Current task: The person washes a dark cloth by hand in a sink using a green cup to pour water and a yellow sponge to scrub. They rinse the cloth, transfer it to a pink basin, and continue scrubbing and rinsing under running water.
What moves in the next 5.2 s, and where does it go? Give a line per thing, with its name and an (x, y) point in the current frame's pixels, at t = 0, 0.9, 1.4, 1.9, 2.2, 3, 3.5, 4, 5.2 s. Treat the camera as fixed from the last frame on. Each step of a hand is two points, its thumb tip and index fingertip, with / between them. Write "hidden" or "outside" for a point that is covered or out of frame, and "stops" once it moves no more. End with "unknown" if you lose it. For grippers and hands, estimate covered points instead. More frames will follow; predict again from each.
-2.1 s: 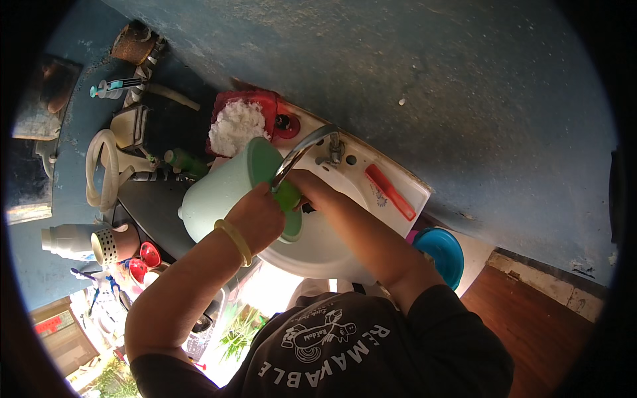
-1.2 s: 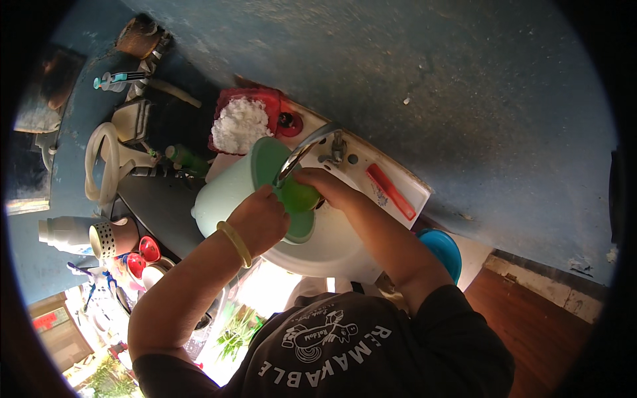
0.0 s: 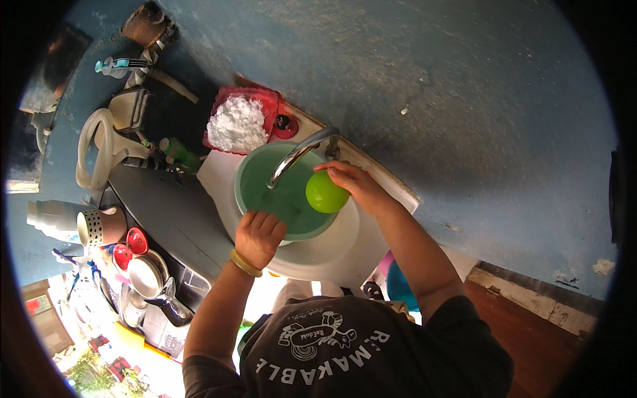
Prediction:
round lime green cup: (326, 191) (370, 243) (405, 276) (407, 281) (410, 287) hidden hidden hidden hidden
left hand: (278, 233)/(278, 230) (292, 244)/(302, 230) (320, 257)/(330, 248) (339, 270)/(350, 260) (336, 267)/(345, 257) (314, 251)/(309, 236) (311, 255)/(294, 245) stops
right hand: (329, 174)/(317, 169) (378, 248)/(358, 227) (397, 284)/(396, 268) (402, 288)/(405, 273) (405, 288)/(406, 277) (314, 220)/(314, 211) (279, 203)/(275, 203) (286, 218)/(284, 216) (289, 229)/(287, 223)

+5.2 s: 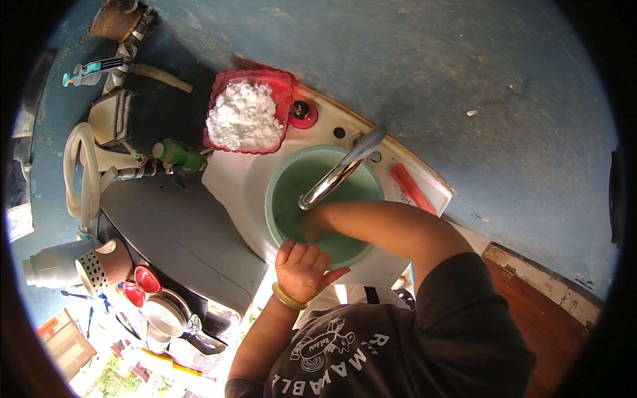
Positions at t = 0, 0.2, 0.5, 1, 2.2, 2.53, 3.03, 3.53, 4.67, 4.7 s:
pale green bucket: (323, 205) (317, 209) (319, 207) (324, 210) (293, 217) (284, 213) (303, 211) (292, 208) (328, 211) (332, 212)
dark cloth: hidden hidden hidden hidden (381, 213) (381, 213) (329, 187) (337, 203) (337, 209) (339, 209)
left hand: (342, 268)/(324, 260) (334, 271)/(315, 266) (308, 264)/(307, 265) (295, 257)/(301, 252) (286, 243)/(287, 246) (288, 246)/(288, 246) (296, 248)/(295, 253) (281, 251)/(285, 248) (290, 261)/(297, 264) (293, 263)/(301, 267)
right hand: (309, 229)/(307, 221) (328, 235)/(330, 229) (351, 267)/(346, 248) (343, 262)/(344, 255) (308, 273)/(306, 262) (306, 270)/(302, 254) (320, 215)/(316, 209) (322, 219)/(322, 215) (328, 220)/(329, 217) (330, 220)/(330, 217)

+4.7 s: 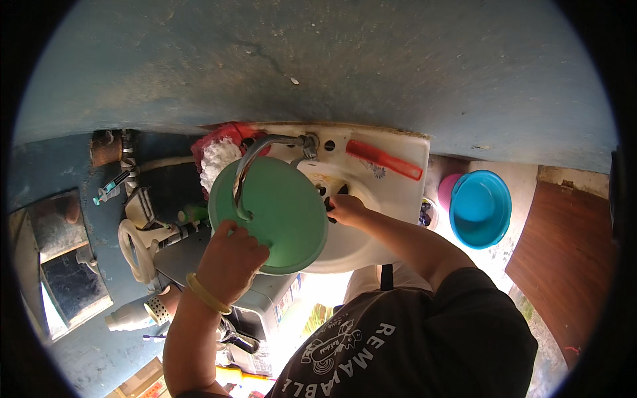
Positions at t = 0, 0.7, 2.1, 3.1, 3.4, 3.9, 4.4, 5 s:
pale green bucket: (268, 215) (277, 218) (299, 201) stops
dark cloth: (334, 200) (357, 194) (309, 203) stops
left hand: (252, 260)/(254, 262) (286, 265)/(284, 267) (310, 269)/(293, 252) (287, 282)/(276, 262) (283, 291)/(273, 269) (297, 285)/(287, 266) (315, 295)/(304, 276) (319, 284)/(311, 267)
right hand: (331, 213)/(333, 210) (362, 196)/(369, 191) (308, 246)/(303, 229) (314, 273)/(301, 263) (312, 280)/(301, 268) (350, 275)/(342, 261) (403, 261)/(399, 248) (436, 254)/(437, 238)

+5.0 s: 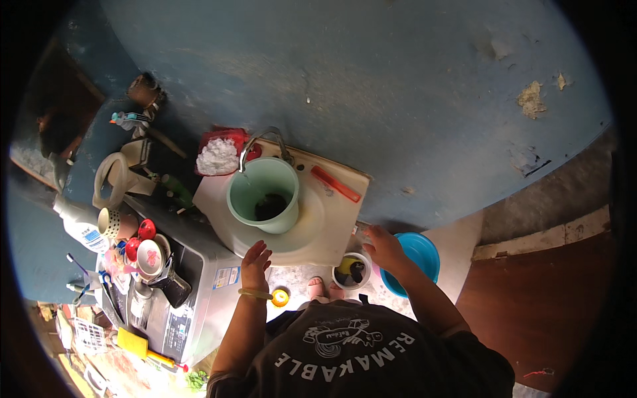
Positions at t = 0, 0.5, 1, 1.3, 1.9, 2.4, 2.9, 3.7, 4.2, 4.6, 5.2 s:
small yellow sponge: hidden hidden hidden hidden (298, 360) (298, 360) (298, 360) (306, 352) (311, 348) stops
left hand: (266, 252)/(262, 241) (263, 256)/(265, 251) (262, 310)/(261, 306) (295, 380)/(292, 377) outside (333, 388)/(332, 387) (336, 386)/(336, 385) (333, 381)/(333, 378) (326, 373)/(325, 371) stops
right hand: (364, 247)/(365, 232) (373, 243)/(375, 231) (379, 246)/(375, 233) (380, 274)/(372, 266) (359, 321)/(348, 317) (349, 353)/(343, 350) (322, 368)/(320, 368) (308, 355)/(302, 354) (312, 349)/(312, 345) stops

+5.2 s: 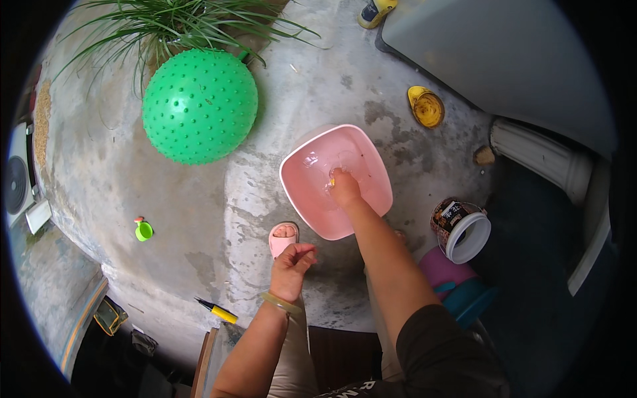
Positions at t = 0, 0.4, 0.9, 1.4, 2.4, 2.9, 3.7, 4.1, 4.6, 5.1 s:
pink plastic basin: (335, 181) (335, 181) (335, 181) (335, 181) (335, 181) (335, 180) (333, 160) (324, 124) (315, 120) (303, 94)
small yellow sponge: (331, 182) (333, 186) (338, 193) (335, 197) hidden hidden hidden hidden hidden hidden
left hand: (310, 254)/(313, 248) (317, 248)/(319, 242) (325, 239)/(326, 234) (326, 234)/(328, 228) (317, 231)/(319, 226) (308, 226)/(305, 226) (313, 204)/(317, 215) (297, 167)/(302, 175) (251, 231)/(257, 233) (301, 207)/(310, 208)
right hand: (330, 181)/(333, 175) (329, 175)/(323, 175) (333, 204)/(329, 191) (342, 190)/(329, 182) (333, 186)/(331, 179) (336, 237)/(337, 228) (355, 209)/(355, 206) (344, 170)/(342, 169) (334, 170)/(333, 169) (327, 147)/(324, 146)

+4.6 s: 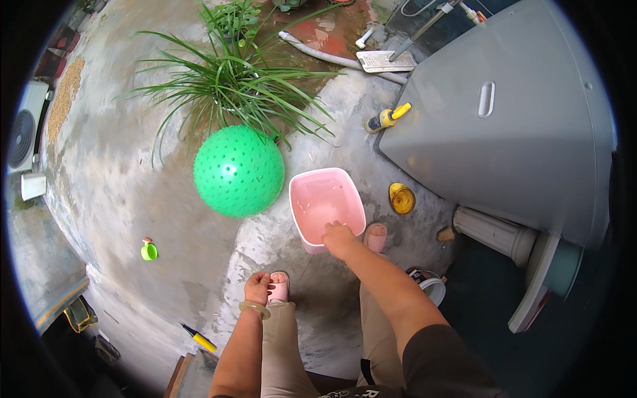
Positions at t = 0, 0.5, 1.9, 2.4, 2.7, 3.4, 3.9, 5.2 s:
pink plastic basin: (326, 209) (324, 194) (335, 170) (338, 160) (340, 159) (341, 162) (341, 171) (330, 181)
left hand: (267, 273)/(270, 275) (302, 263)/(307, 265) (315, 218)/(323, 219) (317, 207)/(325, 208) (320, 207)/(327, 207) (319, 211)/(328, 211) (308, 226)/(319, 225) (305, 229)/(316, 232)
right hand: (331, 242)/(330, 241) (331, 228)/(329, 227) (347, 170)/(342, 164) (352, 155)/(342, 149) (352, 148)/(343, 142) (354, 148)/(341, 140) (353, 205)/(349, 203) (340, 167)/(329, 168)

